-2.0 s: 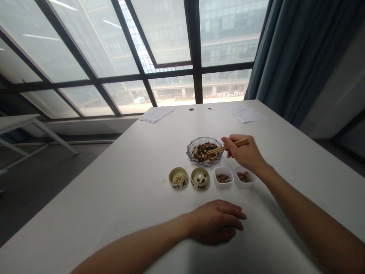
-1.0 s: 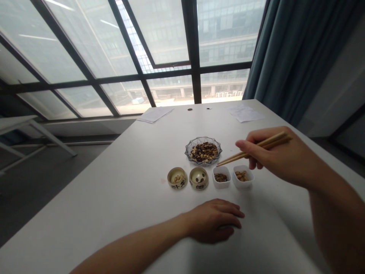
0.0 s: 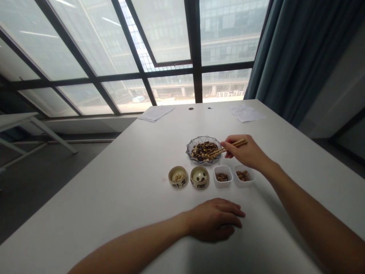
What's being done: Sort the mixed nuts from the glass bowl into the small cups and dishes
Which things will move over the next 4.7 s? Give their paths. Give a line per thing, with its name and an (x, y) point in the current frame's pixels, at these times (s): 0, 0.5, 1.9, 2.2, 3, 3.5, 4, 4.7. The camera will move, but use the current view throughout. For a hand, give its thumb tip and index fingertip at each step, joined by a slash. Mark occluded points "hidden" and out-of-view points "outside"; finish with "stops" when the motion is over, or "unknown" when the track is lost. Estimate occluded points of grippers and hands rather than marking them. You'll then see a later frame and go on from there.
pair of wooden chopsticks: (228, 148) (226, 149) hidden (270, 147) (220, 152) (220, 153) (223, 151) hidden

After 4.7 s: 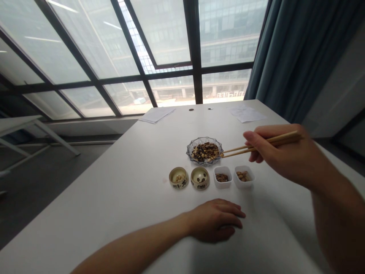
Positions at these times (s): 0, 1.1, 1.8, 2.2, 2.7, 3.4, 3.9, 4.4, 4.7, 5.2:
pair of wooden chopsticks: hidden (263, 137) (230, 146) (228, 147) (233, 144) (234, 149) (261, 160) (250, 161) (252, 144) (230, 148)

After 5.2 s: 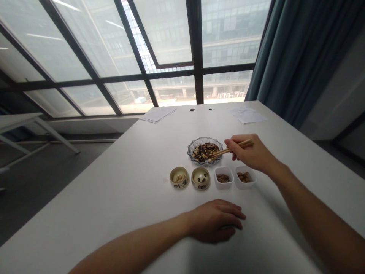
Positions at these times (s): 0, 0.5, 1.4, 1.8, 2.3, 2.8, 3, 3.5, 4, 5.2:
pair of wooden chopsticks: (232, 149) (228, 150) (261, 159) (254, 163) (256, 156) (233, 147) (229, 149) (233, 146) (237, 144) (242, 140)
right hand: (224, 141)/(233, 154) (221, 143)/(231, 156) (241, 146)/(261, 171) (235, 153)/(263, 171) (237, 147)/(253, 167) (225, 139)/(231, 151) (223, 141)/(229, 154) (229, 133)/(231, 146) (235, 126)/(235, 141) (242, 123)/(241, 137)

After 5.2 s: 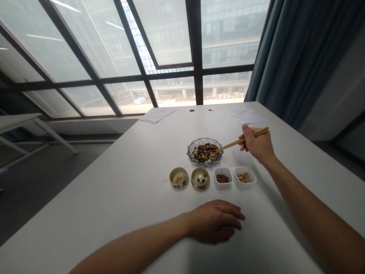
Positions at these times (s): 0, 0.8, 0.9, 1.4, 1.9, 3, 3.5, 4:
pair of wooden chopsticks: (241, 141) (252, 149) (253, 147) (242, 140) (230, 149) (235, 145) (285, 137) (288, 151)
pale tan nut: hidden hidden hidden hidden hidden (211, 156) (233, 157) hidden
right hand: (241, 124)/(240, 138) (247, 132)/(250, 145) (248, 130)/(251, 143) (238, 127)/(239, 138) (225, 140)/(230, 151) (231, 132)/(232, 145) (270, 116)/(271, 133) (264, 136)/(277, 155)

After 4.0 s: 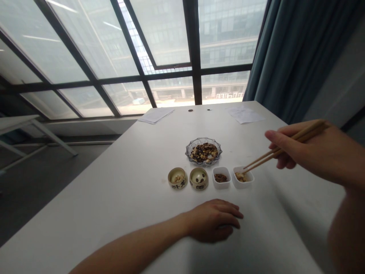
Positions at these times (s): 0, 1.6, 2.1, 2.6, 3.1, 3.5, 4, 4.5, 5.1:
pair of wooden chopsticks: (283, 149) hidden (238, 139) (297, 146) (288, 142) (243, 139) (226, 148) (221, 151) (220, 151)
pale tan nut: hidden hidden (207, 148) (241, 167) hidden hidden hidden hidden hidden

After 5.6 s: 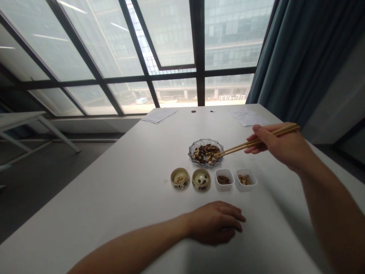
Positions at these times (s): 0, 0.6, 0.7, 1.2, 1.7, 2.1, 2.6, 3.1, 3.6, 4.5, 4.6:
pair of wooden chopsticks: (258, 141) (260, 152) (260, 151) (235, 148) (226, 152) (229, 150) (260, 150) (259, 160) (266, 148) (240, 145) (239, 145)
right hand: (247, 126)/(247, 139) (244, 141)/(248, 149) (244, 139)/(248, 148) (227, 141)/(228, 149) (220, 148)/(223, 157) (224, 142)/(224, 152) (243, 139)/(244, 151) (241, 151)/(249, 162) (251, 133)/(250, 145) (231, 138)/(232, 147) (230, 139)/(231, 148)

